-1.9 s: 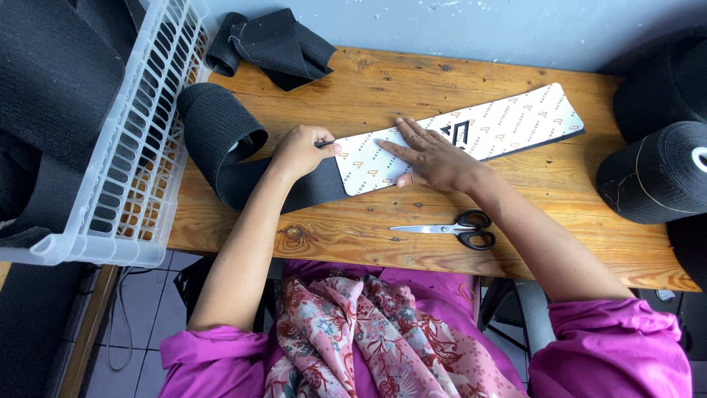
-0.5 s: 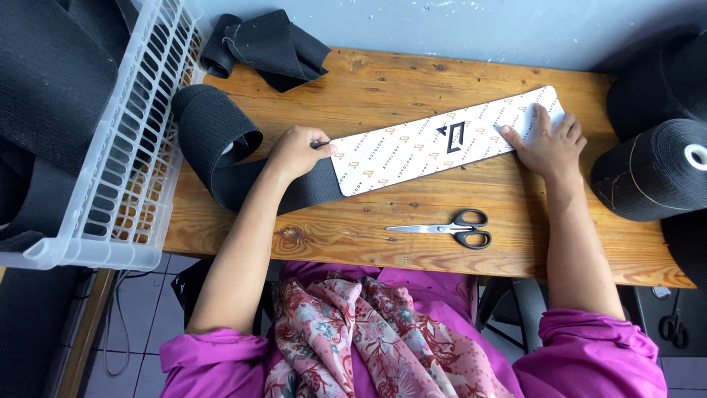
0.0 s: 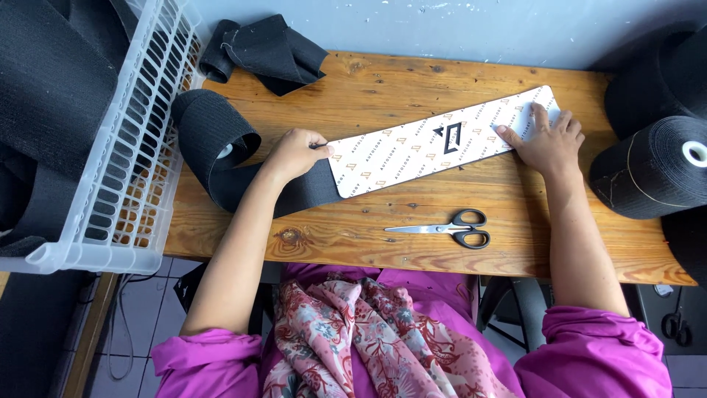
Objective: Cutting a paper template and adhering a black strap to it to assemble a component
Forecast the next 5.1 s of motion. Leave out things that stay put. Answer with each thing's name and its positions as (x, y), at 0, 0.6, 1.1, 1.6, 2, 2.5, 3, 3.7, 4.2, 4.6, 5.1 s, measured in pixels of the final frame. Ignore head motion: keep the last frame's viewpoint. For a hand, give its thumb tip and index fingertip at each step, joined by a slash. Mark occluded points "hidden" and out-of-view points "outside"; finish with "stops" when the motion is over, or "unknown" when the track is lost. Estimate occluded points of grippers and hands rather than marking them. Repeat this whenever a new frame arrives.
white printed paper template: (447, 140) (448, 138) (448, 140) (446, 140) (458, 139) (474, 135) stops
black strap with rolled end: (310, 187) (311, 186) (309, 184) (310, 184) (325, 190) (350, 191) stops
left hand: (330, 151)/(329, 156) (332, 149)/(327, 153) (334, 148)/(324, 152) (331, 147)/(325, 151) (339, 151)/(334, 157) (360, 150)/(358, 155) (364, 149)/(361, 150) (363, 146)/(362, 143) stops
right hand: (498, 130)/(535, 105) (497, 132)/(538, 105) (508, 124)/(551, 112) (509, 125)/(556, 108) (521, 122)/(562, 113) (536, 114)/(571, 97) (374, 210)/(375, 170) (374, 209)/(375, 170) (374, 209)/(375, 172) (375, 210)/(375, 170) (412, 210)/(410, 193)

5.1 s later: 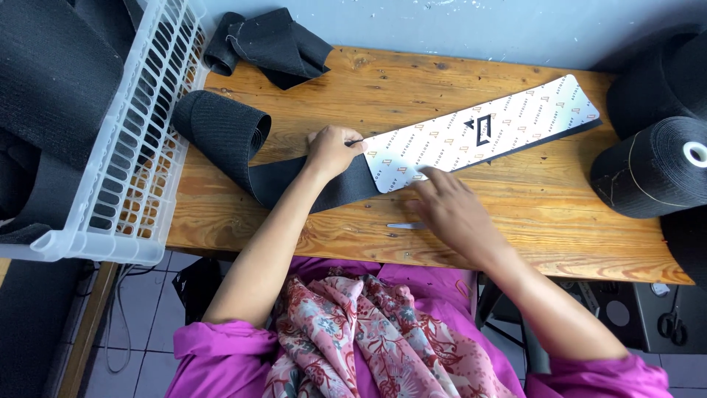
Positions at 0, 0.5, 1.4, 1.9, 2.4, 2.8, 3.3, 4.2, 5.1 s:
black-handled scissors: (413, 226) (453, 220) (429, 247) (403, 221) (395, 215) (393, 211) (394, 210) (398, 210) (393, 205)
right hand: (414, 206)/(411, 189) (480, 250)/(477, 218) (438, 254)/(440, 291) (406, 220)/(408, 261) (397, 221)/(400, 253) (392, 217)/(395, 249) (393, 215)/(396, 247) (400, 219)/(402, 245) (396, 208)/(397, 239)

